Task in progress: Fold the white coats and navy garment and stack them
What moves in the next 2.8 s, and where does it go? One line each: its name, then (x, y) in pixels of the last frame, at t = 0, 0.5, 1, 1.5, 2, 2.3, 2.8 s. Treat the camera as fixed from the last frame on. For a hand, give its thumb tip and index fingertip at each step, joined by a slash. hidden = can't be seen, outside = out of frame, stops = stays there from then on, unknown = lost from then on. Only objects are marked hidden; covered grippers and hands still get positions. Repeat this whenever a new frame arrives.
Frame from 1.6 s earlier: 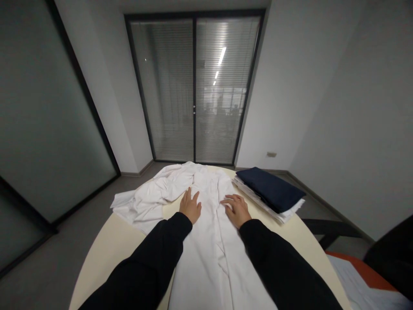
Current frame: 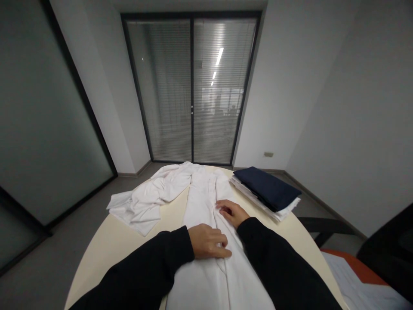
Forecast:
white coat: (205, 217) (205, 224) (208, 229) stops
left hand: (224, 253)/(229, 254) (225, 275)/(228, 277) (230, 309)/(233, 307) outside (256, 307)/outside (200, 200)/(203, 195) (195, 193)/(197, 189)
right hand: (221, 213)/(217, 210) (222, 216)/(218, 213) (221, 218)/(217, 212) (221, 220)/(216, 209) (222, 220)/(217, 209) (221, 215)/(217, 209) (228, 200)/(227, 191)

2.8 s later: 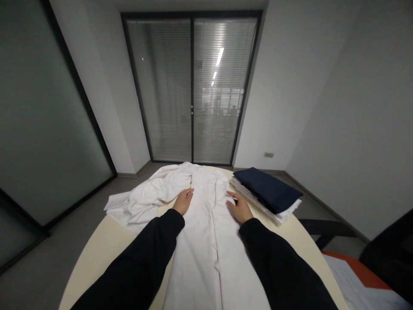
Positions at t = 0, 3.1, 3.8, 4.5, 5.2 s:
white coat: (208, 229) (210, 235) (211, 243) (211, 245) (211, 229)
left hand: (194, 195)/(196, 190) (186, 204)/(191, 198) (187, 217)/(180, 216) (181, 228)/(181, 215) (186, 217)/(179, 199)
right hand: (228, 202)/(226, 193) (229, 217)/(227, 203) (234, 219)/(235, 223) (234, 211)/(236, 219) (232, 209)/(236, 195)

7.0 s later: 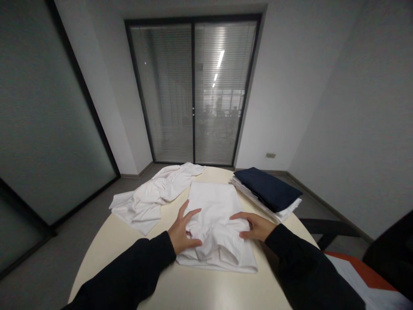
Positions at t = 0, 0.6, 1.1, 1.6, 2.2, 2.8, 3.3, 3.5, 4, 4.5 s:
left hand: (198, 244)/(200, 213) (197, 245)/(202, 225) (198, 229)/(201, 211) (193, 222)/(198, 212) (197, 225)/(202, 214) (193, 237)/(203, 226) (193, 226)/(202, 220) (193, 225)/(200, 219) (191, 234)/(195, 229) (197, 241)/(196, 230)
right hand: (241, 237)/(232, 221) (242, 243)/(233, 221) (242, 235)/(233, 213) (240, 224)/(236, 217) (237, 228)/(228, 217) (239, 238)/(226, 228) (236, 230)/(224, 220) (233, 228)/(222, 221) (230, 234)/(223, 230) (225, 251)/(212, 233)

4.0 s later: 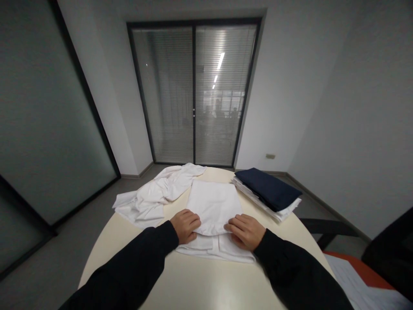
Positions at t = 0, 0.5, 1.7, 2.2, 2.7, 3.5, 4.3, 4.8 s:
left hand: (195, 232)/(199, 227) (201, 238)/(199, 228) (200, 251)/(199, 243) (202, 274)/(198, 258) (202, 268)/(196, 254) (202, 262)/(214, 253) (197, 267)/(196, 258) (217, 247)/(219, 238)
right hand: (232, 232)/(225, 228) (228, 248)/(215, 230) (225, 252)/(214, 242) (226, 254)/(216, 245) (227, 261)/(215, 250) (233, 267)/(220, 254) (235, 270)/(223, 258) (233, 261)/(221, 265)

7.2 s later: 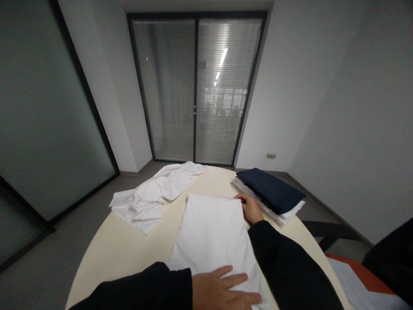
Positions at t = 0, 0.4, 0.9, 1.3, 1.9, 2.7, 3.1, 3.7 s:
white coat: (214, 243) (214, 244) (215, 247) (213, 245) (213, 249) (214, 251) (215, 251) (211, 240)
left hand: outside outside (214, 227)/(221, 232) (190, 201)/(194, 192) (185, 199)/(192, 198) (192, 214)/(193, 202) (194, 210)/(187, 198) (190, 196)/(187, 189)
right hand: (237, 201)/(234, 198) (239, 199)/(232, 199) (224, 217)/(220, 202) (224, 218)/(220, 203) (224, 227)/(221, 210) (230, 211)/(229, 201) (235, 208)/(234, 198) (232, 216)/(226, 205)

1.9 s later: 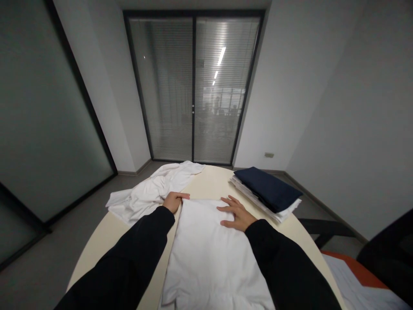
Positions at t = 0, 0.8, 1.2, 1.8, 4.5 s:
white coat: (210, 248) (212, 250) (212, 249) (208, 239) (216, 229)
left hand: (183, 198)/(190, 197) (190, 213)/(191, 201) (192, 209)/(185, 198) (187, 195)/(185, 188) (189, 211)/(193, 206)
right hand: (222, 226)/(219, 209) (227, 210)/(227, 200) (232, 207)/(232, 197) (229, 214)/(224, 204) unknown

